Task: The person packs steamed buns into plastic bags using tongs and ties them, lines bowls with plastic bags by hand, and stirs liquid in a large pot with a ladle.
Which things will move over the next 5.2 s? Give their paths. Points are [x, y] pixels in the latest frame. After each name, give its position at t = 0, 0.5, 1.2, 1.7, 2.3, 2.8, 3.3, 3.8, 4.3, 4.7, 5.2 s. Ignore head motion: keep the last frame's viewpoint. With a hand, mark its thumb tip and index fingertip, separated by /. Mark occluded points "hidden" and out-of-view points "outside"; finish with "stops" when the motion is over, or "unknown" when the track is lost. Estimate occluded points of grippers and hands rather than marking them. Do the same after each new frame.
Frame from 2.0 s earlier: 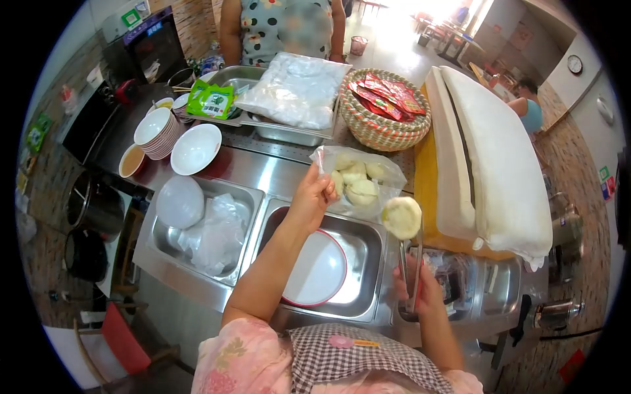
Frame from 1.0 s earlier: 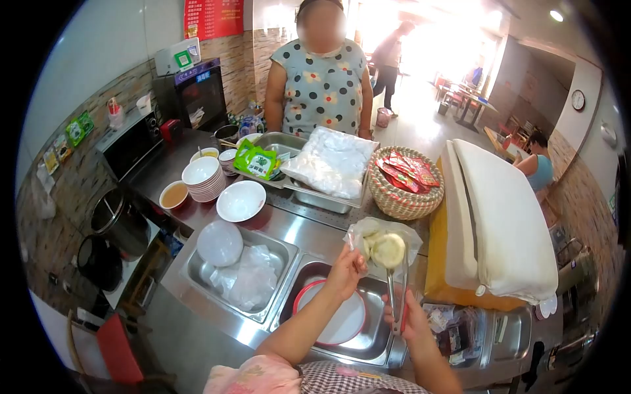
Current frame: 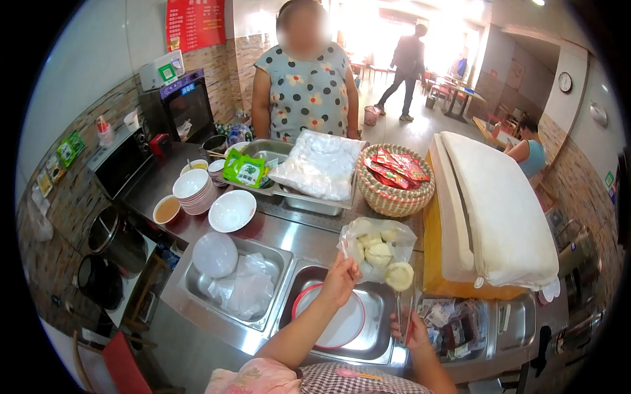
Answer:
metal tongs with red grips: [404, 311] [378, 271] [379, 273] [377, 274] [377, 274] [397, 277] [489, 216] stops
flat round steamed bun: [399, 276] [368, 259] [368, 258] [368, 256] [368, 256] hidden hidden hidden hidden hidden hidden
left hand: [350, 257]/[348, 242] [351, 254]/[348, 238] [355, 256]/[350, 239] [354, 255]/[350, 238] [354, 255]/[350, 238] [351, 252]/[346, 235] [352, 243]/[349, 227] [342, 239]/[342, 222] [350, 250]/[353, 226] [377, 251]/[378, 233] [345, 230]/[346, 233]
right hand: [415, 311]/[402, 305] [381, 292]/[392, 269] [380, 297]/[391, 272] [379, 299]/[391, 273] [377, 300]/[392, 275] [393, 290]/[414, 264] [465, 217]/[477, 203] [397, 252]/[400, 253] [419, 245]/[422, 230] [388, 238]/[388, 221] [392, 267]/[394, 258]

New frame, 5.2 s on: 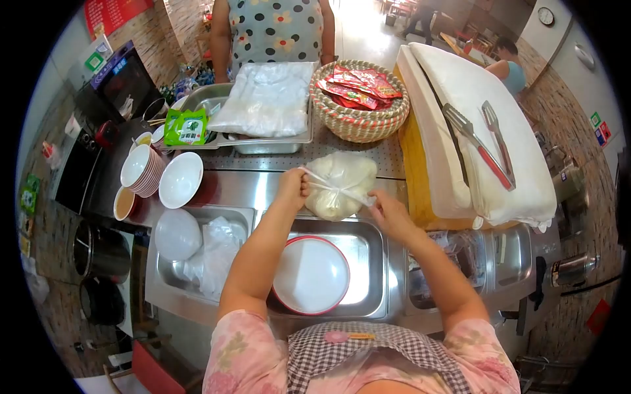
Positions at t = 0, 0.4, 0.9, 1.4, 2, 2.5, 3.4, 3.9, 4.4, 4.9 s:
clear plastic bag of buns: [339, 185] [338, 191] [341, 186] [337, 180] [277, 115] [277, 108] [267, 109] stops
left hand: [308, 170]/[310, 174] [338, 187]/[345, 180] [323, 186]/[324, 185] [348, 203]/[341, 197] [279, 39]/[275, 50] [255, 91]/[250, 90] [189, 219]/[181, 206] [224, 330]/[216, 320] [257, 361]/[248, 352] [224, 345]/[220, 335]
right hand: [371, 208]/[372, 196] [366, 182]/[357, 169] [359, 212]/[354, 204] [359, 208]/[356, 200] [408, 261]/[406, 257] [403, 270]/[400, 265] [433, 320]/[431, 320] [432, 307]/[432, 307] [434, 315]/[441, 312] [419, 330]/[433, 318]

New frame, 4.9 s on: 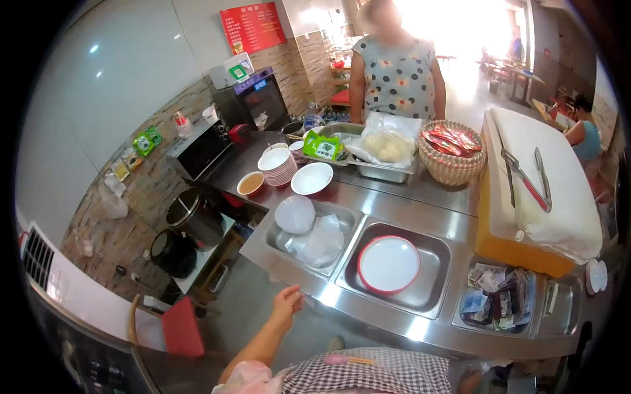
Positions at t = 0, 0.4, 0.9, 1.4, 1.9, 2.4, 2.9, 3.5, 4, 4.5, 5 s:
empty clear plastic bag: [481, 366] [428, 362] [319, 265] [336, 227] [394, 200] [405, 192] [410, 200] [397, 198] [385, 218] [370, 215] [370, 215]
left hand: [298, 293]/[298, 287] [276, 284]/[280, 279] [301, 278]/[315, 275] [320, 245]/[326, 249] [370, 230]/[373, 230] [382, 224]/[384, 222] [383, 211]/[385, 212] [371, 207]/[370, 206] [371, 226]/[375, 223] [382, 133]/[381, 129] [384, 127]/[389, 125]
right hand: [457, 371]/[474, 364] [407, 372]/[412, 378] [291, 300]/[295, 299] [331, 259]/[328, 237] [392, 236]/[393, 221] [399, 225]/[398, 220] [390, 228]/[394, 215] [415, 210]/[414, 201] [465, 183]/[470, 160] [386, 201]/[385, 180] [407, 203]/[409, 186]

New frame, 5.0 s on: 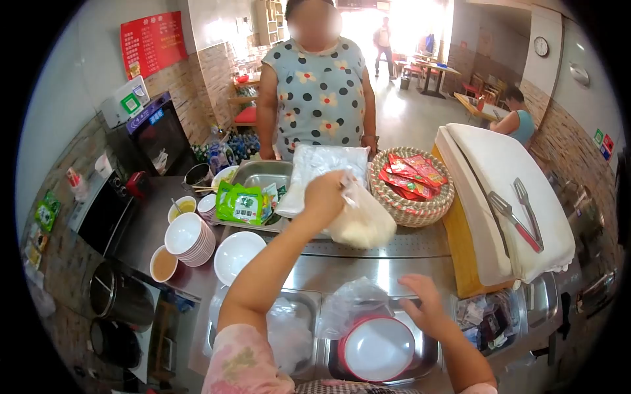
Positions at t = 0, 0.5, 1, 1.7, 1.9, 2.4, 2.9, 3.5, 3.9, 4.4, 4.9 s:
clear plastic bag of buns: [361, 219] [380, 275] [366, 279] [374, 273] [372, 273] [373, 269] [372, 266] [378, 268] [376, 274] [384, 247] [384, 255]
left hand: [344, 189]/[350, 184] [375, 249]/[374, 246] [357, 254]/[347, 245] [353, 263]/[353, 259] [355, 265]/[355, 264] [353, 264]/[355, 264] [359, 268]/[362, 261] [355, 263]/[358, 264] [351, 260]/[350, 258] [353, 231]/[359, 223] [350, 247]/[350, 231]
right hand: [403, 302]/[404, 281] [383, 250]/[383, 237] [365, 255]/[367, 253] [369, 272]/[364, 268] [370, 280]/[365, 278] [369, 287]/[368, 283] [365, 284]/[367, 287] [373, 306]/[370, 297] [399, 269]/[399, 265] [427, 203]/[421, 200] [515, 227]/[528, 199]

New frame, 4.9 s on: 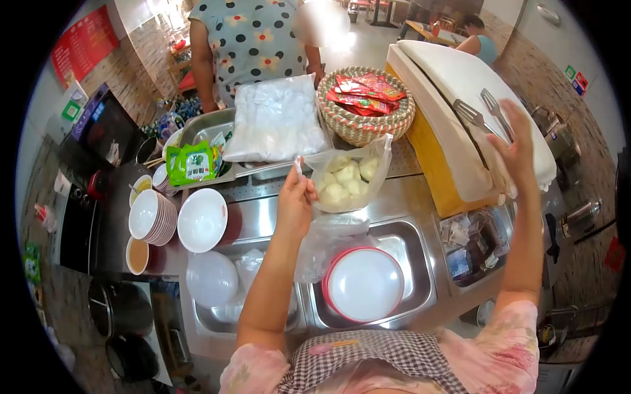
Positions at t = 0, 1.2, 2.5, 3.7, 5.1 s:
metal tongs with red grips: [487, 120] [467, 118] [393, 178] [364, 163] [393, 188]
left hand: [306, 176]/[303, 160] [317, 188]/[311, 168] [331, 181]/[322, 156] [324, 184]/[310, 160] [322, 190]/[305, 167]
right hand: [492, 134]/[503, 102] [481, 140]/[485, 120] [414, 197]/[421, 178] [375, 177]/[382, 161] [406, 202]/[411, 215]

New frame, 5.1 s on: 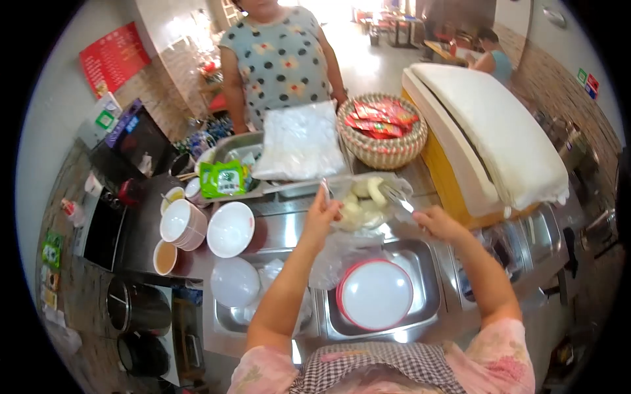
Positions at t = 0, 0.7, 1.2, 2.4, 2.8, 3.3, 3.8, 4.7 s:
clear plastic bag of buns: [365, 203] [364, 200] [363, 200] [360, 209] [360, 209] [360, 209] [360, 209] [375, 196]
metal tongs with red grips: [404, 205] [446, 273] [434, 283] [523, 298] [545, 165] [565, 171] [581, 175] [506, 145]
flat round steamed bun: [376, 191] [417, 231] [410, 244] [521, 260] [524, 152] hidden hidden hidden
white cloth-covered box lid: [498, 133] [498, 133] [498, 133] [510, 130] [528, 114] [514, 122] [491, 132] [491, 132]
left hand: [338, 205]/[324, 185] [341, 203]/[326, 182] [339, 206]/[323, 186] [514, 173]/[532, 157] [506, 102]/[522, 89] [487, 118]/[500, 101] [459, 191]/[470, 170] [358, 180]/[366, 169]
right hand: [415, 216]/[420, 229] [457, 272]/[443, 282] [447, 284]/[431, 293] [535, 306]/[516, 307] [551, 179]/[553, 181] [536, 163]/[541, 153] [577, 190]/[584, 190] [389, 153]/[397, 128]

